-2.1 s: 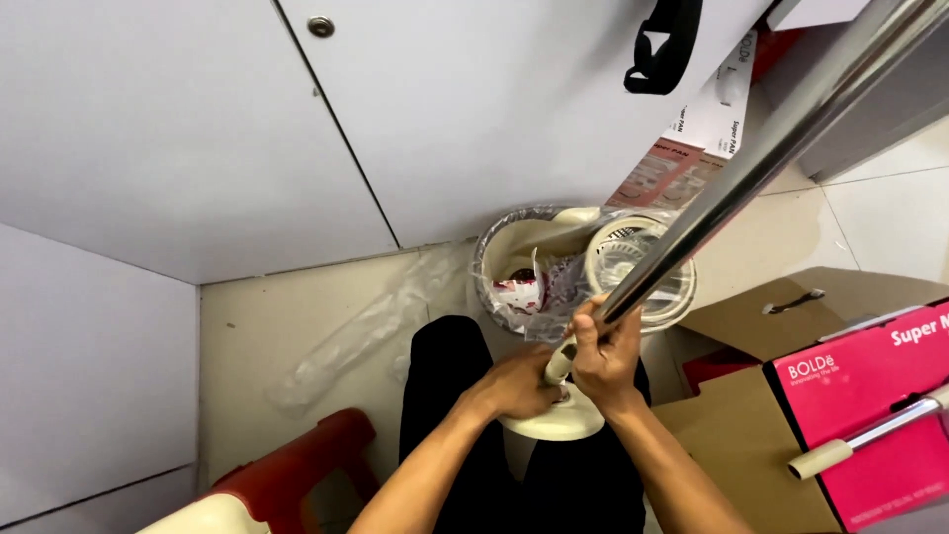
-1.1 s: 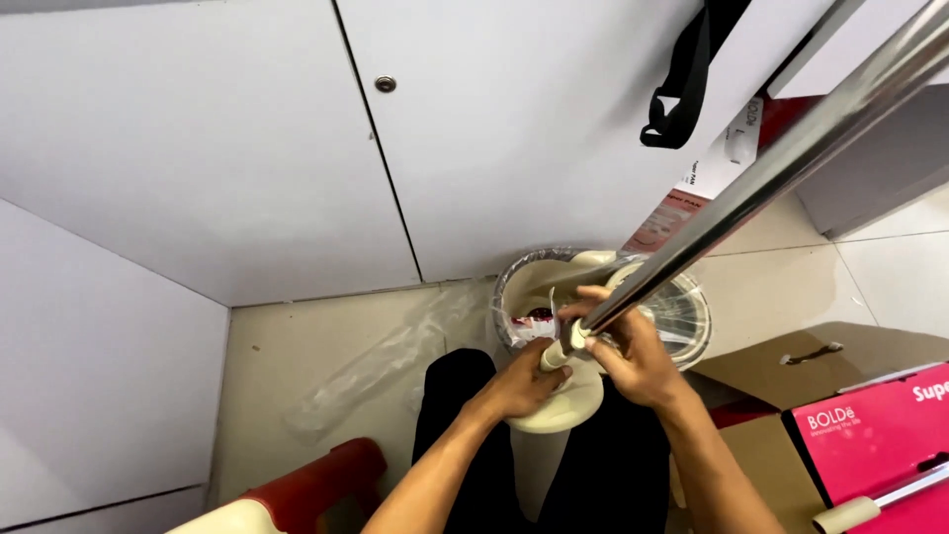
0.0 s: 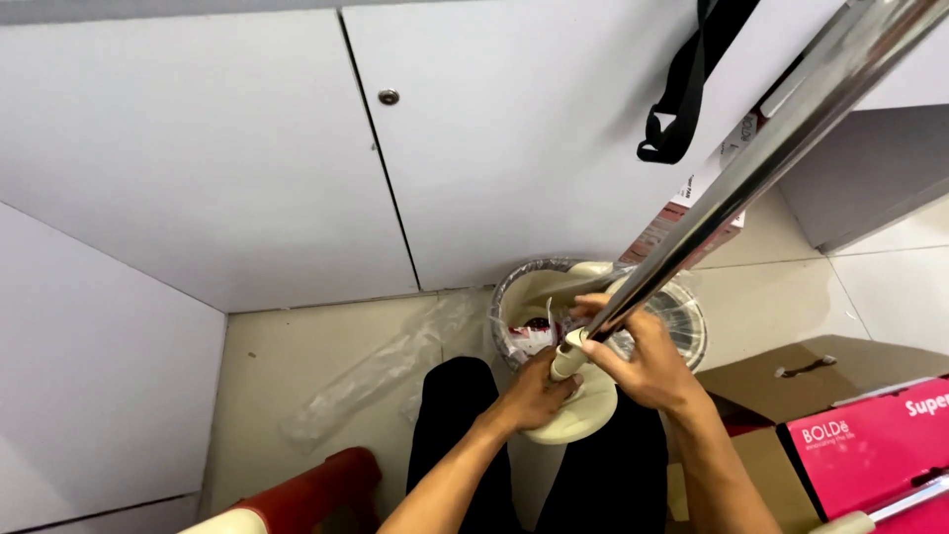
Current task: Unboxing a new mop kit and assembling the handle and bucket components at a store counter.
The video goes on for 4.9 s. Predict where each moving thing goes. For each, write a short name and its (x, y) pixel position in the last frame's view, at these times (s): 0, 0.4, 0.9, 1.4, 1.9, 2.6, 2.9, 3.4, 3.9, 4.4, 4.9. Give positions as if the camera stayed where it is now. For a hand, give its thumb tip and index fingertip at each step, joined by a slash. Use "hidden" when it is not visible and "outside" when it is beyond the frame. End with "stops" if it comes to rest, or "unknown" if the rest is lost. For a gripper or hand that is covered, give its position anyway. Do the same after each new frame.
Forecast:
steel mop handle with cream disc: (623, 303) (619, 302) (618, 304) (621, 309) (669, 329) (754, 358) (722, 323) (718, 286) (818, 307) (863, 358) outside
cream spin mop bucket: (593, 314) (593, 314) (593, 314) (593, 314) (593, 314) (593, 314) (593, 314) (593, 314) (593, 314) (594, 329) (601, 372)
clear plastic bucket wrap: (531, 338) (531, 338) (531, 338) (531, 338) (531, 338) (531, 338) (531, 338) (531, 338) (531, 338) (595, 365) (606, 448)
left hand: (579, 383)/(576, 359) (575, 379)/(569, 360) (583, 384)/(581, 361) (584, 383)/(583, 359) (595, 396)/(596, 374) (621, 411)/(621, 376) (611, 408)/(618, 378) (601, 407)/(609, 380) (526, 318)/(488, 308) (510, 338)/(498, 326) (445, 388)/(450, 370)
right hand: (573, 342)/(577, 301) (576, 341)/(586, 324) (586, 349)/(589, 316) (586, 349)/(585, 312) (600, 324)/(611, 358) (709, 327)/(712, 361) (688, 299)/(695, 336) (687, 276)/(693, 303) (773, 286)/(766, 314) (818, 336)/(812, 367) outside

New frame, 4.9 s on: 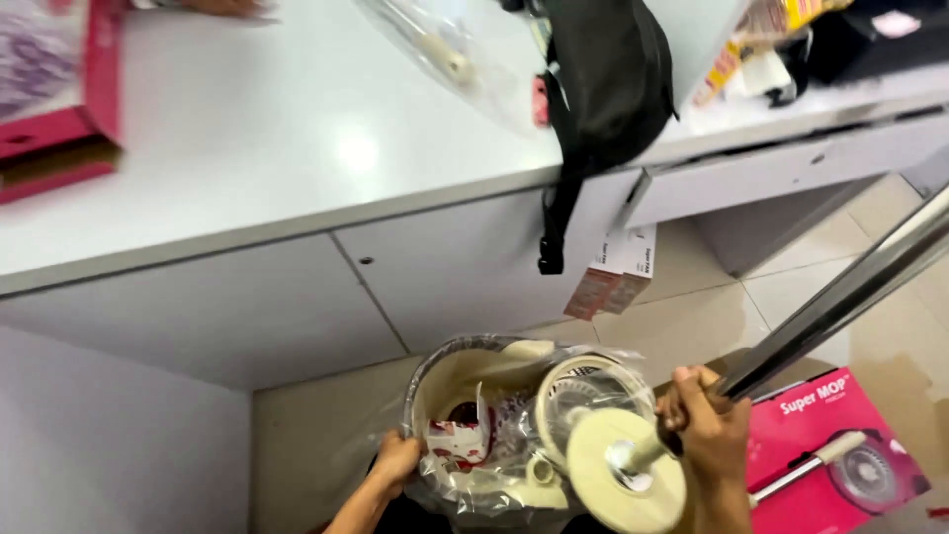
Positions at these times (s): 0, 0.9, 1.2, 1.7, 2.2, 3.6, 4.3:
steel mop handle with cream disc: (727, 390) hidden outside outside outside outside outside
cream spin mop bucket: (522, 426) (170, 76) (197, 30) outside stops
clear plastic bucket wrap: (504, 482) (147, 210) (196, 133) (182, 63) (144, 22) outside outside
left hand: (420, 450)/(425, 435) outside outside/(17, 120) outside outside outside outside

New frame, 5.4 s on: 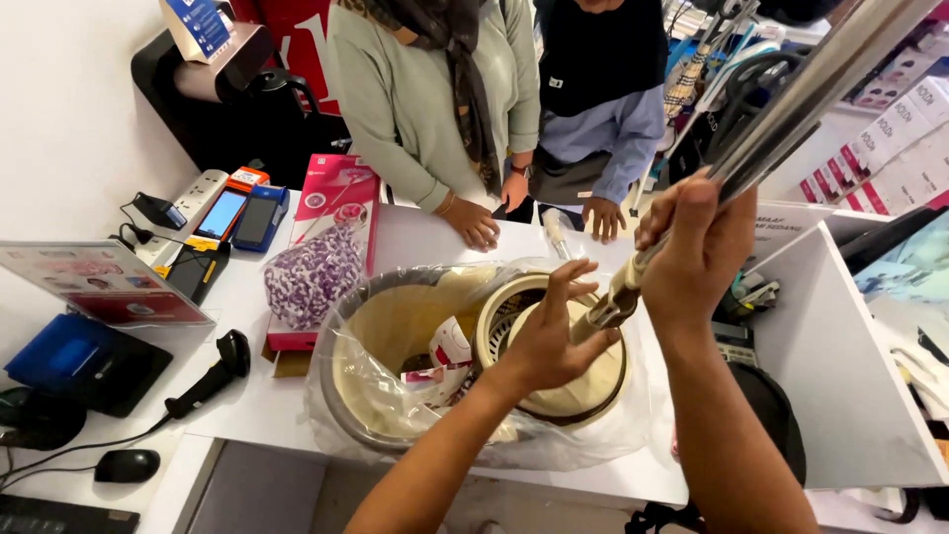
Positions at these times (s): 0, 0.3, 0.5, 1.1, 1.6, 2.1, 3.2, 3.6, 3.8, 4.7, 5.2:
steel mop handle with cream disc: (682, 230) (675, 205) (661, 212) (650, 231) (661, 227) (626, 242) (566, 252) (588, 249) (606, 252) (619, 241) (598, 249)
pink and white instruction leaflet: (442, 366) (442, 366) (442, 366) (442, 366) (445, 363) (448, 361) (405, 382) (431, 374) (450, 368) stops
left hand: (624, 338)/(602, 279) (602, 310)/(585, 300) (601, 308)/(580, 305) (540, 336)/(549, 289) (463, 349)/(466, 335) (442, 406)/(444, 375) (458, 367)/(462, 357) (537, 354)/(537, 285) (574, 332)/(572, 308) (558, 338)/(569, 318) (552, 346)/(556, 333)
right hand: (715, 182)/(685, 192) (765, 118)/(717, 129) (721, 125)/(691, 147) (625, 208)/(612, 240) (625, 219)/(634, 247) (593, 234)/(603, 267) (535, 253)/(538, 279) (552, 250)/(553, 278) (569, 249)/(567, 280) (578, 239)/(576, 277) (562, 252)/(570, 274)

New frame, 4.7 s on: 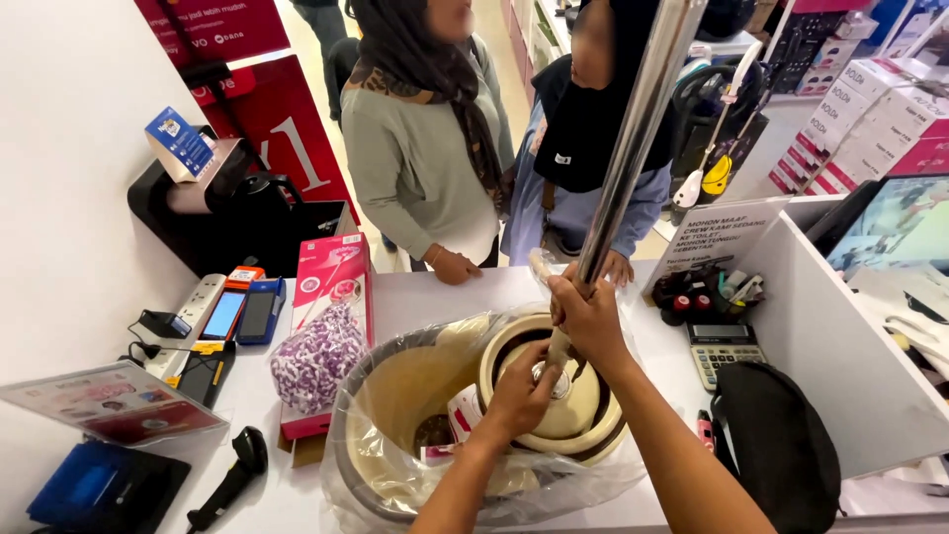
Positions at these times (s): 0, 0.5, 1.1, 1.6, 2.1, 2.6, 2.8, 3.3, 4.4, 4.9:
steel mop handle with cream disc: (589, 267) (573, 278) (601, 250) (553, 280) (579, 254) (578, 227) (596, 208) (580, 274) (588, 316) (579, 324)
pink and white instruction leaflet: (461, 418) (461, 418) (461, 418) (461, 418) (461, 418) (461, 418) (461, 418) (461, 418) (461, 418) (462, 443)
left hand: (557, 369)/(563, 348) (553, 377)/(555, 365) (563, 387)/(557, 348) (581, 376)/(536, 300) (605, 276)/(589, 278) (613, 244)/(593, 263) (644, 200)/(612, 226) (608, 280)/(586, 293) (435, 336)/(438, 322) (478, 427)/(475, 413)
right hand: (549, 273)/(556, 308) (539, 287)/(550, 306) (564, 192)/(574, 243) (526, 283)/(535, 308) (571, 273)/(554, 279) (550, 265)/(542, 257) (564, 222)/(552, 217) (557, 293)/(560, 277) (548, 332)/(544, 352) (547, 333)/(551, 347)

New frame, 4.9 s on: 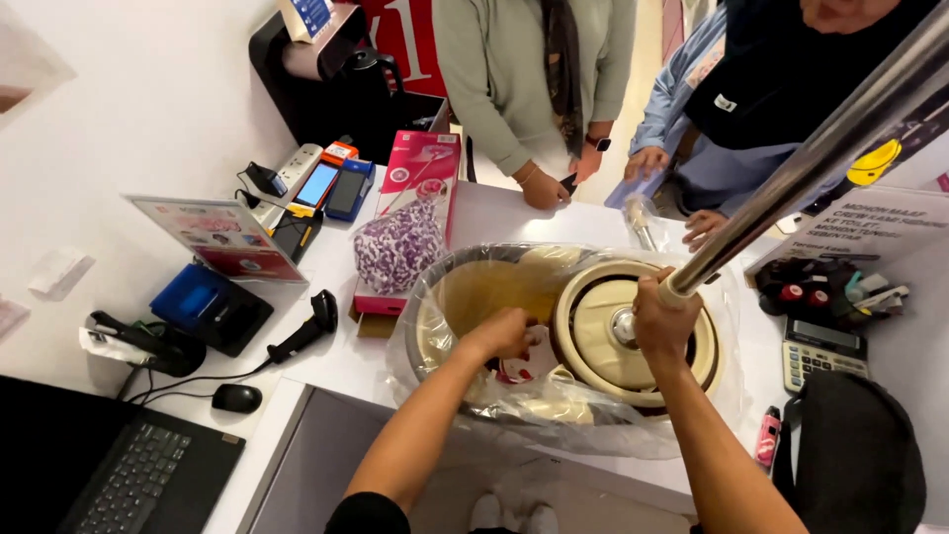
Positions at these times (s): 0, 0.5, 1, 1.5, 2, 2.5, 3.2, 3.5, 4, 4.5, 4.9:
steel mop handle with cream disc: (685, 279) (618, 245) (698, 214) (496, 250) (471, 252) (484, 285) (377, 248) (340, 254) (220, 249) (479, 258) (517, 264)
pink and white instruction leaflet: (522, 360) (455, 235) (640, 339) (640, 339) (640, 339) (640, 339) (640, 339) (640, 339) (640, 339) hidden hidden
bagged purple and white mop head: hidden hidden (510, 352) (510, 352) hidden hidden (495, 353) (505, 301) (642, 231) (586, 327) (586, 327)
left hand: (538, 351)/(537, 338) (452, 236)/(451, 235) (564, 259)/(560, 243) (532, 264)/(521, 229) (498, 254)/(491, 262) (499, 274)/(495, 284) (442, 217)/(455, 217) (404, 223)/(420, 208) (295, 217)/(323, 177) (512, 257)/(525, 249) (529, 328)/(529, 266)
right hand: (644, 278)/(644, 294) (553, 242)/(566, 263) (617, 225)/(628, 248) (459, 279)/(475, 271) (515, 330)/(518, 322) (543, 320)/(541, 297) (512, 314)/(516, 310) (536, 274)/(534, 286) (721, 209)/(702, 225) (592, 260)/(607, 224) (536, 117)/(536, 174)

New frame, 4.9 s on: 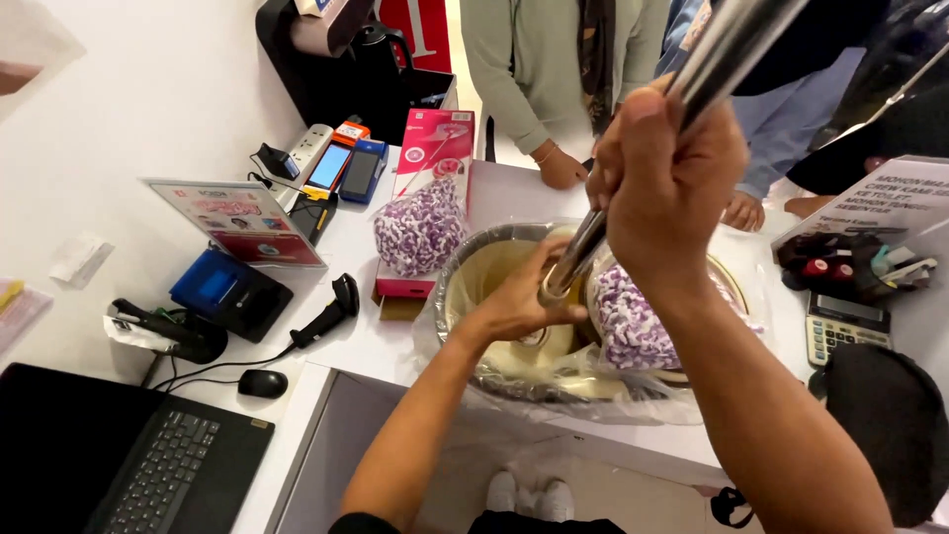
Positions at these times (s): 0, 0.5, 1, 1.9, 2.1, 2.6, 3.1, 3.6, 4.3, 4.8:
steel mop handle with cream disc: (581, 249) (556, 234) (558, 226) (573, 153) (553, 183) (580, 146) (567, 192) (540, 236) (519, 220) (627, 336)
left hand: (586, 315)/(571, 249) (495, 348)/(496, 333) (480, 366)/(494, 346) (605, 161)/(568, 169) (574, 211)/(549, 162) (615, 155)/(601, 132) (585, 215)/(571, 219) (536, 312)/(525, 313) (560, 265)/(521, 261) (698, 444)/(695, 378)
right hand: (644, 92)/(630, 154) (576, 93)/(583, 144) (576, 98)/(584, 142) unknown

